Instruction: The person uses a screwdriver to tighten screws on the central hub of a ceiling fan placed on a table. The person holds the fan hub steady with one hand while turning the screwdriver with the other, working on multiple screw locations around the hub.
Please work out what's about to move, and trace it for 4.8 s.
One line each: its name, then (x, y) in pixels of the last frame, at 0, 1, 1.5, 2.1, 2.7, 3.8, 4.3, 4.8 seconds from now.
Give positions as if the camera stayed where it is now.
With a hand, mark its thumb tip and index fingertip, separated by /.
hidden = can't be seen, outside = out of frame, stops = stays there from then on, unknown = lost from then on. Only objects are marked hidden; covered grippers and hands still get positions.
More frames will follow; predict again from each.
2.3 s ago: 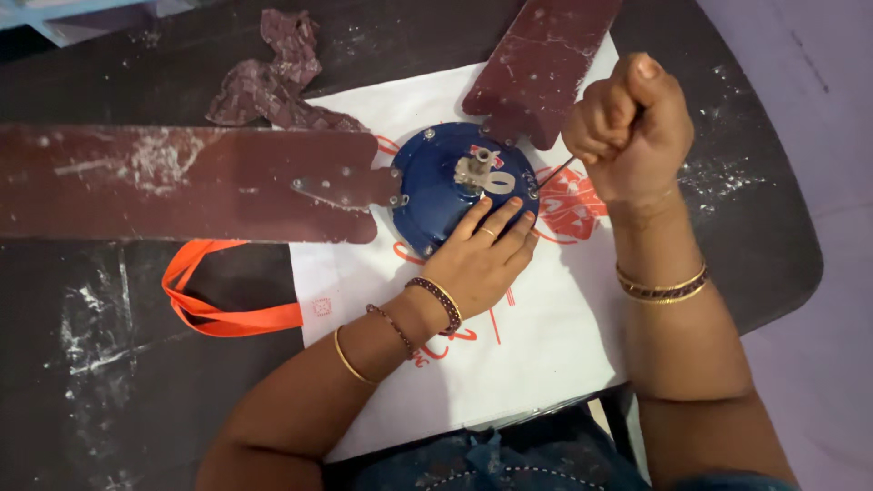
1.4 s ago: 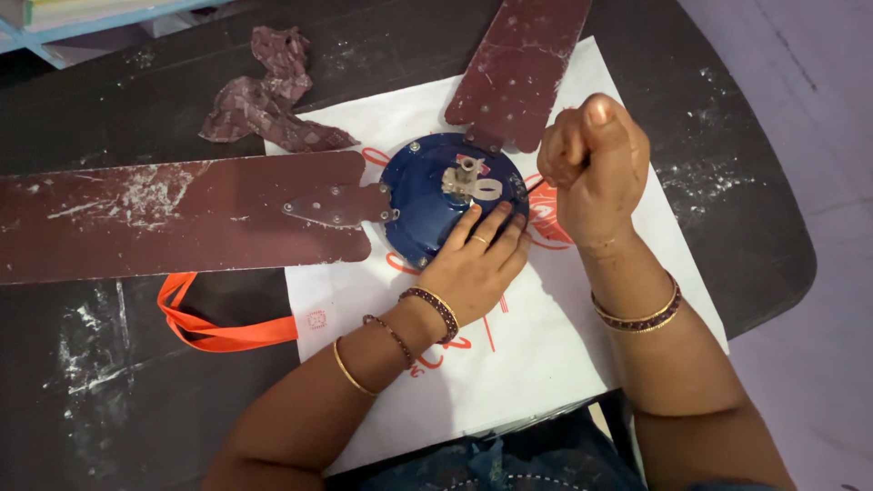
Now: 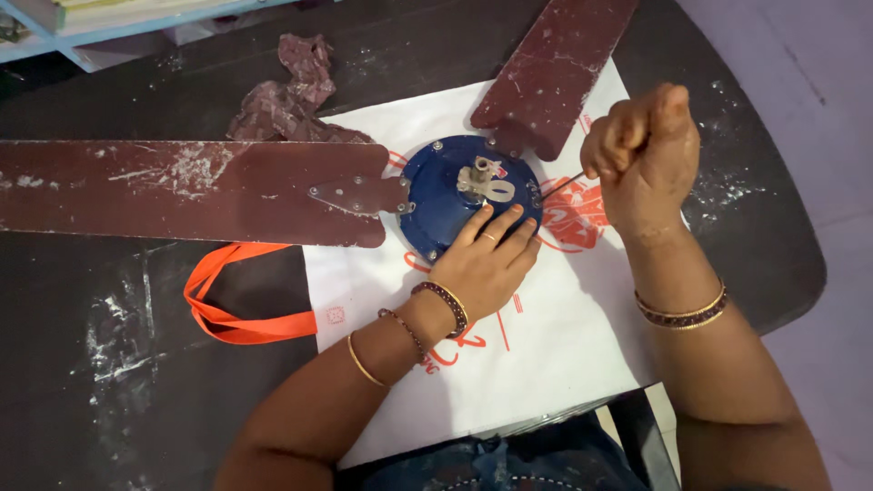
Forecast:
green-handled screwdriver: (589, 169) (581, 158) (619, 170) (661, 145) (638, 182) (585, 176) (576, 173) (580, 152)
left hand: (520, 266)/(532, 241) (520, 281)/(536, 247) (521, 262)/(535, 235) (462, 256)/(459, 200) (477, 285)/(494, 247) (471, 278)/(500, 247) (476, 284)/(500, 245) (458, 280)/(500, 247)
right hand: (692, 96)/(638, 147) (620, 66)/(605, 82) (692, 122)/(670, 113) (708, 133)/(740, 89) (654, 184)/(698, 138) (585, 174)/(613, 136) (561, 168)/(601, 128) (578, 137)/(582, 82)

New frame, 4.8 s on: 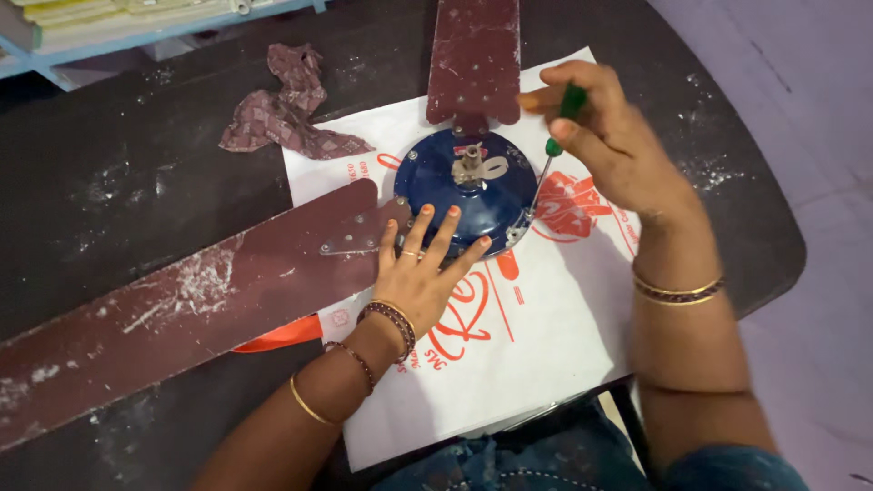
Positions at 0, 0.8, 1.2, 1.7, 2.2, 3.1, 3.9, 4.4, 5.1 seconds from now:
green-handled screwdriver: (555, 145) (551, 154) (565, 136) (610, 134) (636, 130) (542, 174) (538, 179) (535, 177) (545, 178)
left hand: (445, 276)/(486, 242) (452, 268)/(482, 240) (452, 265)/(481, 235) (462, 265)/(468, 226) (444, 295)/(422, 220) (501, 286)/(513, 235) (496, 275)/(511, 229) stops
right hand: (552, 130)/(554, 75) (558, 142)/(558, 97) (559, 114)/(589, 74) (616, 108)/(676, 80) (673, 73)/(677, 50) (546, 153)/(568, 116) (548, 164)/(558, 121) (514, 183)/(545, 135) (498, 188)/(525, 137)

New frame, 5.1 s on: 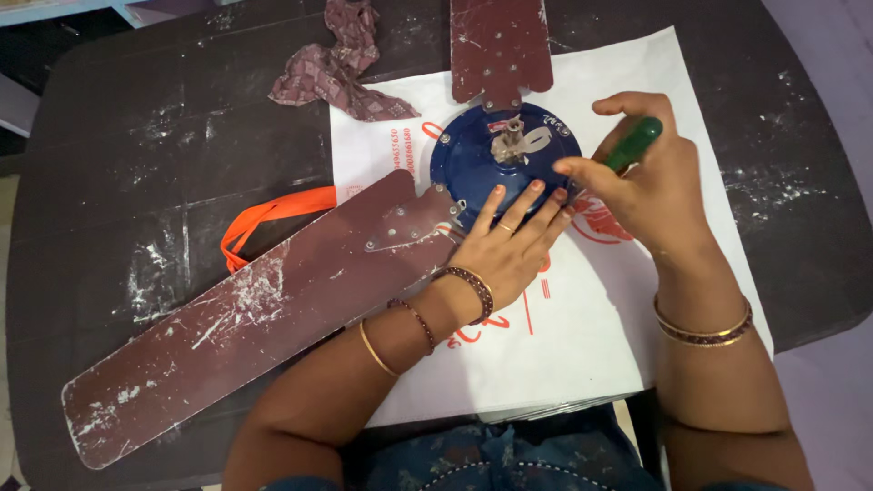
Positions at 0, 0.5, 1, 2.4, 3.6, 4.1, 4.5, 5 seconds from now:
green-handled screwdriver: (614, 161) (573, 194) (744, 117) (584, 205) (528, 220) (528, 225) (529, 230) (560, 205)
left hand: (544, 256)/(568, 211) (541, 258)/(562, 213) (527, 253)/(542, 195) (508, 244)/(519, 197) (515, 242)/(513, 230) (507, 244)/(508, 198) (511, 241)/(517, 202) (510, 238)/(512, 228)
right hand: (561, 167)/(599, 114) (568, 200)/(551, 190) (812, 85)/(735, 130) (543, 201)/(571, 199) (587, 138)/(581, 208) (546, 170)/(547, 224) (606, 148)/(573, 201) (638, 166)/(576, 156)

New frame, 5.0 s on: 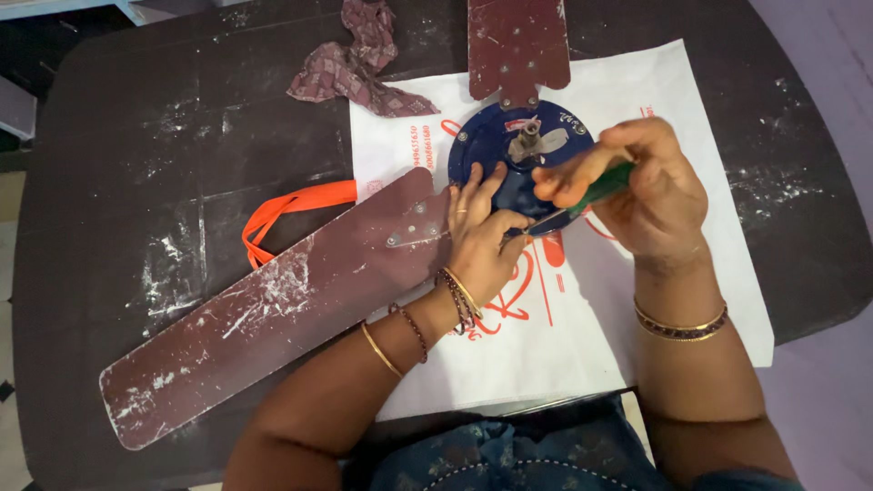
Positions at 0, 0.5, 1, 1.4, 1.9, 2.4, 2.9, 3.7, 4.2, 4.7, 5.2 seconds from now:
green-handled screwdriver: (578, 203) (572, 200) (563, 180) (576, 168) (652, 134) (627, 162) (675, 155) (568, 235) (556, 213) (559, 215) (611, 230)
left hand: (521, 236)/(524, 226) (525, 234)/(519, 228) (523, 236)/(520, 226) (528, 239)/(520, 227) (453, 280)/(446, 218) (452, 278)/(422, 218) (481, 288)/(493, 256) (540, 244)/(543, 181) stops
right hand: (657, 165)/(594, 155) (630, 178)/(582, 169) (569, 163)/(570, 130) (579, 134)/(602, 108) (682, 122)/(754, 64) (638, 164)/(722, 145) (709, 149)/(771, 155) (568, 251)/(574, 239) (556, 250)/(552, 244) (556, 243)/(552, 239) (609, 231)/(608, 228)

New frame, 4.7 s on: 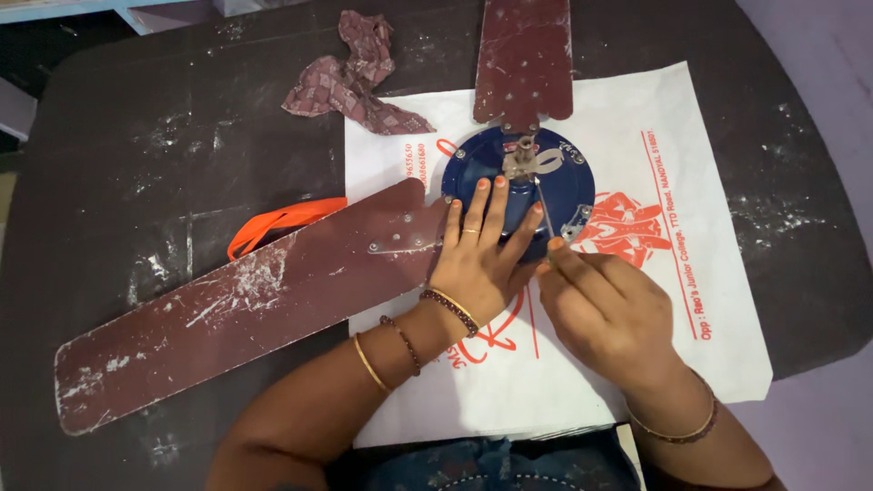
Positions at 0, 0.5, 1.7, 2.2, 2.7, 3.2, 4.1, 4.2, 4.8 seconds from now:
green-handled screwdriver: (554, 241) (606, 258) (712, 131) (620, 131) (607, 91) (630, 83) (585, 112) (581, 113) (561, 113)
ceiling fan with blue hub and maroon blades: (518, 192) (517, 194) (522, 198) (521, 215) stops
left hand: (538, 266)/(538, 203) (538, 270)/(541, 207) (522, 238)/(513, 176) (530, 185)/(535, 136) (530, 184)/(525, 146) (535, 186)/(531, 148) (529, 197)/(525, 151) stops
right hand: (550, 269)/(546, 266) (604, 258)/(603, 257) (749, 141)/(843, 90) (627, 96)/(692, 47) (613, 70)/outside (646, 47)/outside (554, 107)/(620, 33) (547, 104)/(579, 83) (540, 130)/(589, 38)

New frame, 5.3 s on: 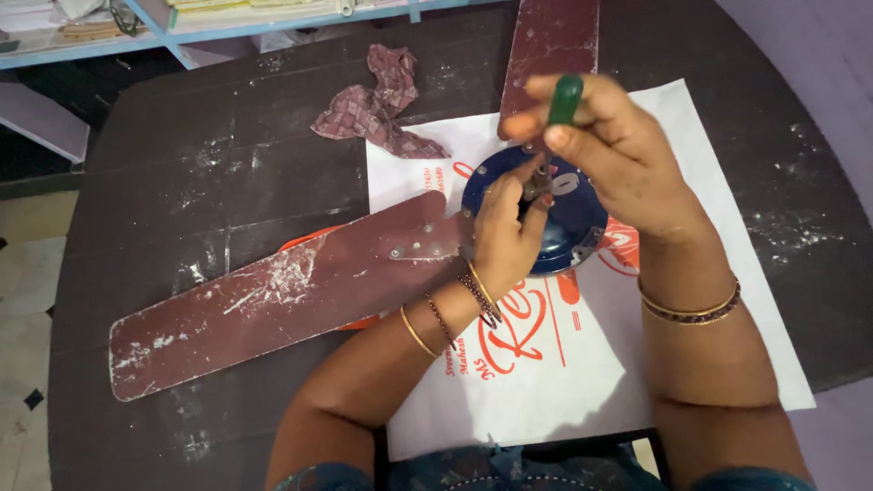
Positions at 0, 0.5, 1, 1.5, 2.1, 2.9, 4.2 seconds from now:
green-handled screwdriver: (559, 120) (562, 116) (552, 128) (586, 124) (725, 129) (544, 211) (431, 228)
ceiling fan with blue hub and maroon blades: (535, 210) (534, 209) (534, 208) (534, 208) (544, 206) (544, 187) (543, 192)
left hand: (546, 197)/(537, 157) (548, 196)/(539, 155) (536, 201)/(526, 150) (538, 200)/(528, 151) (515, 242)/(505, 181) (489, 281)/(460, 217) (450, 227)/(426, 223)
right hand: (555, 132)/(540, 89) (544, 132)/(589, 43) (560, 119)/(563, 65) (581, 104)/(649, 50) (768, 133)/(801, 107) (539, 222)/(555, 191) (533, 233)/(530, 202)

